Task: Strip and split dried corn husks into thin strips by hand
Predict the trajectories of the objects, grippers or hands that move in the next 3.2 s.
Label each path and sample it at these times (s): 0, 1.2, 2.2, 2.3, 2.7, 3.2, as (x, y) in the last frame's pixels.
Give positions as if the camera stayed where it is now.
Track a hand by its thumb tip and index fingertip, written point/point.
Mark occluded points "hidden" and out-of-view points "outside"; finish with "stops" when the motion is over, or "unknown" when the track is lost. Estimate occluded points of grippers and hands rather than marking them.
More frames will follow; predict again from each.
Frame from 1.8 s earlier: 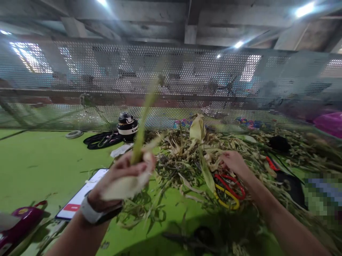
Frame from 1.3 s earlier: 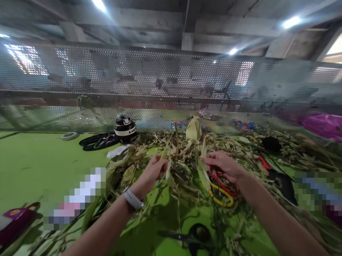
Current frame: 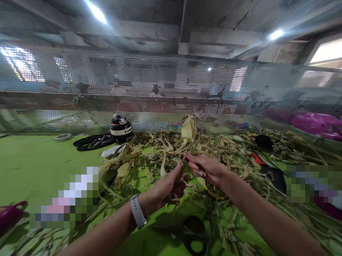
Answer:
bunch of pale green corn husk strips: (184, 166) (177, 158) (175, 161) (175, 160) (178, 160) (197, 169)
left hand: (181, 163)/(188, 182) (166, 155)/(161, 169) (167, 149)/(165, 157) (167, 149)/(164, 157) (162, 146)/(162, 151) (194, 156)/(189, 166)
right hand: (185, 155)/(189, 164) (195, 157)/(193, 162) (188, 160)/(189, 168) (189, 159)/(193, 170) (201, 164)/(204, 172) (198, 159)/(188, 166)

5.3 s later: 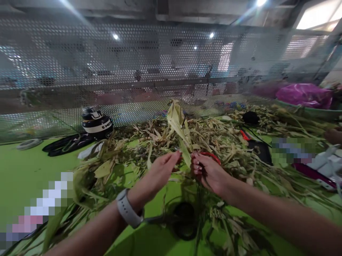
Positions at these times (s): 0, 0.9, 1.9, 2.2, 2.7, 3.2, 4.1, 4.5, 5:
bunch of pale green corn husk strips: (184, 149) (171, 146) (189, 157) (178, 156) (119, 113) (144, 124) (154, 125) (181, 130) (185, 136)
left hand: (181, 151)/(184, 157) (173, 157)/(174, 156) (183, 187)/(187, 192) (165, 175)/(168, 176) (125, 134)/(122, 126) (146, 137)/(149, 135) (148, 135)/(148, 136) (177, 140)/(179, 142) (187, 145)/(188, 147)
right hand: (190, 156)/(194, 158) (184, 169)/(184, 180) (184, 169)/(183, 172) (183, 167)/(178, 164) (164, 151)/(165, 151) (165, 133)/(169, 134) (227, 151)/(222, 147) (194, 150)/(186, 145) (195, 138)/(192, 135)

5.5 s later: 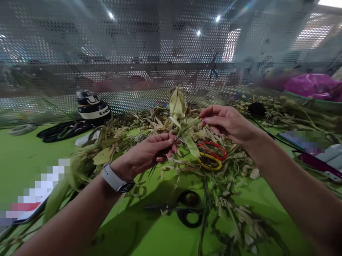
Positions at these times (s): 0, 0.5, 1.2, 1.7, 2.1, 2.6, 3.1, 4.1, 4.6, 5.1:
bunch of pale green corn husk strips: (184, 130) (187, 134) (219, 230) (181, 244) (201, 129) (181, 124) (178, 120) (175, 146) (168, 128) hidden
left hand: (177, 142)/(178, 145) (177, 145)/(179, 151) (166, 228)/(182, 249) (131, 108)/(148, 125) (193, 145)/(194, 142) (168, 139)/(170, 135) (165, 137)/(167, 132) (168, 147)/(168, 155) (140, 157)/(156, 152) (218, 176)/(221, 176)
right hand: (203, 122)/(200, 120) (205, 139)/(205, 142) (208, 150)/(207, 152) (211, 116)/(208, 122) (191, 141)/(180, 146) (184, 142)/(178, 147) (172, 172)/(174, 177) (188, 157)/(183, 162) (193, 152)/(182, 153) (203, 150)/(193, 152)

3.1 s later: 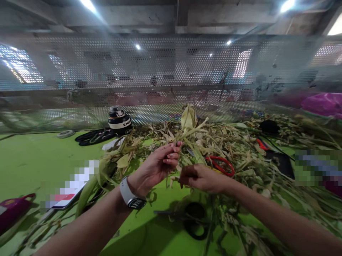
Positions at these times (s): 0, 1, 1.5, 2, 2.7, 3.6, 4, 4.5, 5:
bunch of pale green corn husk strips: (188, 135) (184, 157) (179, 141) (259, 210) (198, 166) (175, 148) (182, 144) (181, 156) (177, 156)
left hand: (176, 149)/(178, 144) (178, 157)/(178, 164) (156, 163)/(168, 160) (211, 174)/(213, 174) (180, 173)/(192, 180) (158, 141)/(155, 142) (171, 146)/(170, 147) (189, 168)/(187, 166) (181, 163)/(179, 161)
right hand: (180, 180)/(182, 186) (195, 168)/(190, 172) (200, 163)/(190, 163) (206, 160)/(199, 161) (205, 159)/(195, 159) (200, 186)/(197, 177) (196, 175)/(193, 171) (193, 164)/(180, 152) (189, 165)/(187, 158)

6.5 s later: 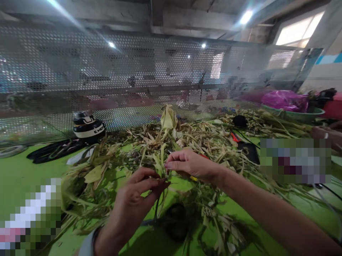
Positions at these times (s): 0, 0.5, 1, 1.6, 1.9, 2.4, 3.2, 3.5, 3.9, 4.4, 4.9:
bunch of pale green corn husk strips: (161, 165) (166, 176) (163, 176) (169, 182) (170, 177) (171, 177) (169, 180) stops
left hand: (166, 185)/(168, 186) (171, 199)/(180, 196) (170, 191)/(170, 194) (172, 191)/(172, 198) (172, 190)/(172, 192) (175, 194)/(175, 193) (171, 196)/(172, 190) (170, 202)/(169, 190) (171, 203)/(169, 194) (170, 202)/(169, 191) (168, 196)/(167, 187)
right hand: (164, 169)/(168, 171) (166, 166)/(164, 163) (171, 174)/(163, 169) (163, 168)/(176, 172) (174, 182)/(183, 190) (171, 183)/(178, 187) (175, 209)/(179, 210) (178, 197)/(178, 192) (177, 205)/(176, 196) (176, 200)/(175, 193) (175, 198)/(178, 196)

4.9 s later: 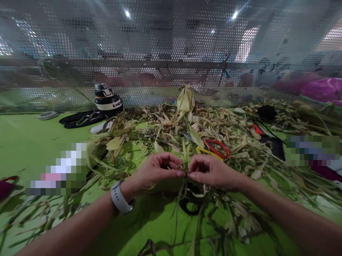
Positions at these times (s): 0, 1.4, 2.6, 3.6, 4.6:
left hand: (183, 175)/(181, 167) (182, 170)/(184, 168) (175, 155)/(174, 161) (178, 158)/(176, 163) (176, 157)/(177, 161)
right hand: (189, 178)/(192, 176) (194, 168)/(194, 167) (197, 172)/(201, 173) (196, 169)/(202, 171) (187, 173)/(191, 178)

